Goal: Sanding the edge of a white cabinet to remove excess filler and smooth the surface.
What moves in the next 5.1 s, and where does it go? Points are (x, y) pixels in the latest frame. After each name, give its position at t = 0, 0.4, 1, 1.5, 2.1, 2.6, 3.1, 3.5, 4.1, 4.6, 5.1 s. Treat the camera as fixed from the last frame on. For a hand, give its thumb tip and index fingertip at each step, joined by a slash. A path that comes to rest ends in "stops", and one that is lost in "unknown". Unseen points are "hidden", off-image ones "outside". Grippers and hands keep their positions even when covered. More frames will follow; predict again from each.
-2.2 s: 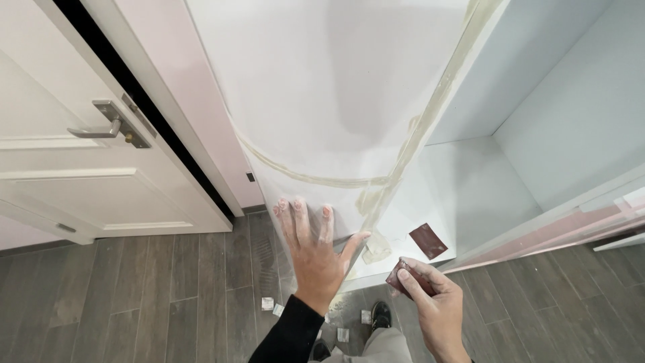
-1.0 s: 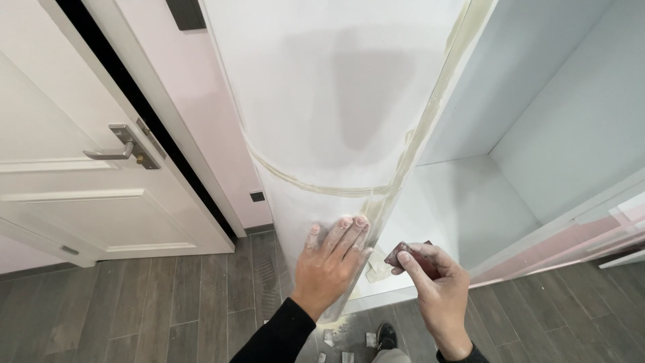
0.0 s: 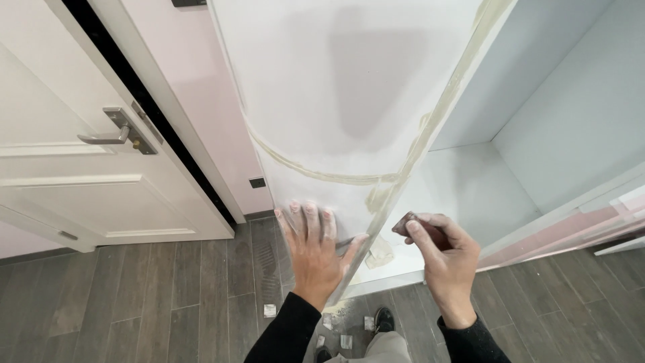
folded piece of sandpaper: (413, 228) (376, 233) (375, 228) (374, 238) (386, 262) (378, 236) (371, 239) (370, 236) (370, 235) (370, 238) (376, 225)
left hand: (370, 236)/(331, 210) (364, 243)/(300, 205) (345, 243)/(295, 205) (346, 243)/(297, 205) (371, 259)/(372, 255) (338, 248)/(344, 243) (327, 243)/(336, 242) (323, 241)/(332, 241) (322, 237)/(332, 240) (338, 234)/(315, 215) (345, 232)/(325, 210)
right hand: (410, 225)/(410, 223) (374, 236)/(376, 233) (370, 236)/(375, 234) (370, 236)/(373, 242) (379, 264)/(378, 244) (372, 239)/(380, 239) (365, 239)/(373, 239) (362, 239)/(375, 235) (363, 239)/(371, 239) (365, 238)/(377, 238) (369, 228)/(385, 230)

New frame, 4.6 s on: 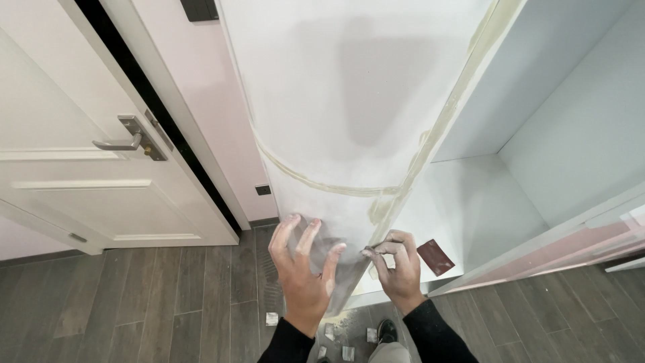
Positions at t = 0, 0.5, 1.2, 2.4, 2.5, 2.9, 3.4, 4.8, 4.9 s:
folded piece of sandpaper: (372, 249) (378, 237) (375, 247) (386, 239) (386, 233) (373, 251) (375, 244) (371, 262) (367, 265)
left hand: (340, 244)/(318, 225) (347, 242)/(328, 220) (346, 241)/(328, 220) (346, 241)/(328, 220) (347, 240)/(328, 214) stops
right hand: (367, 249)/(379, 249) (371, 239)/(387, 241) (368, 248)/(380, 251) (377, 235)/(392, 239) (377, 234)/(394, 237) (365, 248)/(381, 250) (366, 244)/(382, 249) (358, 260)/(376, 259) (358, 262)/(375, 263)

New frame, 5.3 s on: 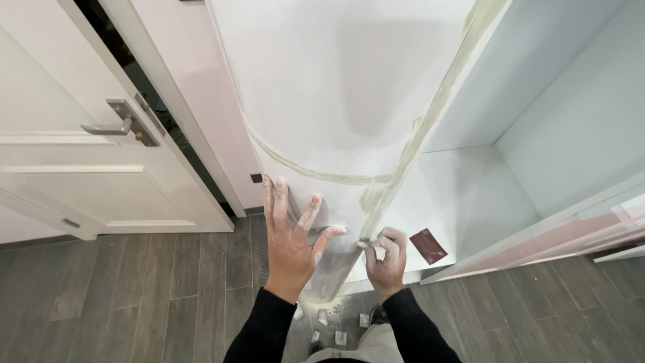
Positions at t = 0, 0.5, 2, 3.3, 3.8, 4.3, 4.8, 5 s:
right hand: (360, 240)/(371, 248) (351, 249)/(365, 250) (357, 241)/(374, 239) (346, 250)/(362, 250) (353, 242)/(370, 243) (348, 251)/(365, 248) (351, 244)/(370, 243) (353, 250)/(368, 250)

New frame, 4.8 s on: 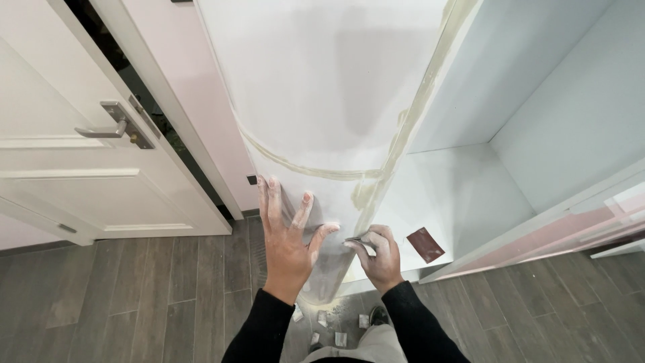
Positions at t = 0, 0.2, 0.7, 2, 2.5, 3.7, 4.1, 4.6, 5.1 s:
folded piece of sandpaper: (356, 240) (357, 247) (364, 235) (364, 244) (377, 264) (451, 324) (463, 336) (391, 345) (292, 357)
left hand: (337, 224)/(311, 191) (337, 223)/(312, 195) (338, 223)/(312, 194) (338, 223)/(313, 191) (326, 262)/(303, 231) (441, 329)/(443, 319) (445, 338)/(449, 322) (372, 341)/(385, 344) outside
right hand: (349, 243)/(367, 241) (351, 249)/(366, 249) (356, 239)/(372, 245) (352, 243)/(369, 244) (368, 267)/(377, 269) (457, 320)/(455, 316) (486, 343)/(487, 345) (394, 341)/(392, 335) (298, 350)/(296, 346)

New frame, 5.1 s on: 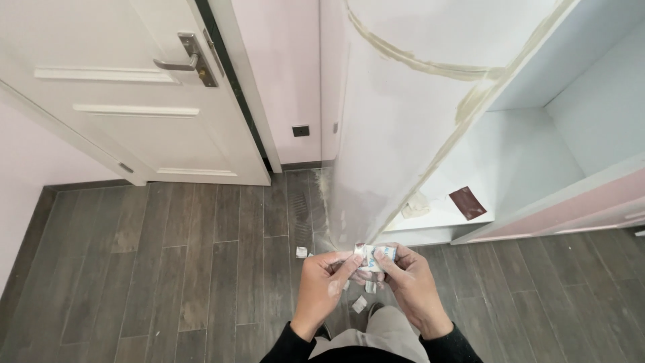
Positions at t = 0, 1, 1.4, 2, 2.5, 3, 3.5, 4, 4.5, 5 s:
folded piece of sandpaper: (373, 256) (452, 219) (449, 209) (456, 193) (442, 202) (437, 189) (431, 171) (429, 176) (426, 181) (426, 182)
left hand: (362, 257)/(370, 261) (439, 208)/(435, 220) (437, 206)/(440, 213) (425, 173)/(412, 146) (412, 176)/(399, 150) (416, 175)/(402, 148) (408, 171)/(394, 143) stops
right hand: (377, 252)/(372, 252) (442, 222)/(437, 209) (441, 210)/(437, 212) (456, 188)/(450, 192) (436, 196)/(435, 199) (432, 184)/(430, 188) (424, 172)/(430, 172) (422, 174)/(428, 176) (417, 179)/(422, 181) (417, 179)/(421, 182)

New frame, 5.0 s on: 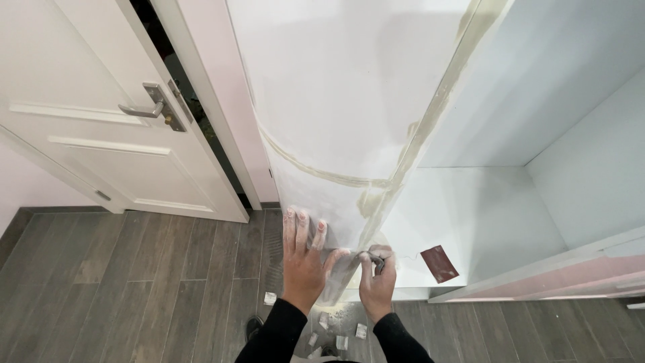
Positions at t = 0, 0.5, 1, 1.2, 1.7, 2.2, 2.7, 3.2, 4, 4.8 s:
folded piece of sandpaper: (373, 258) (374, 252) (373, 255) (371, 258) (377, 250) (376, 247) (371, 254) (393, 251) (374, 247) (373, 254)
right hand: (364, 254)/(368, 257) (366, 249)/(371, 253) (365, 250)/(370, 255) (364, 251)/(368, 255) (366, 247)/(371, 252) (368, 244)/(372, 249) (366, 249)/(371, 254) (382, 244)/(386, 242) (365, 248)/(373, 255) (363, 250)/(373, 258)

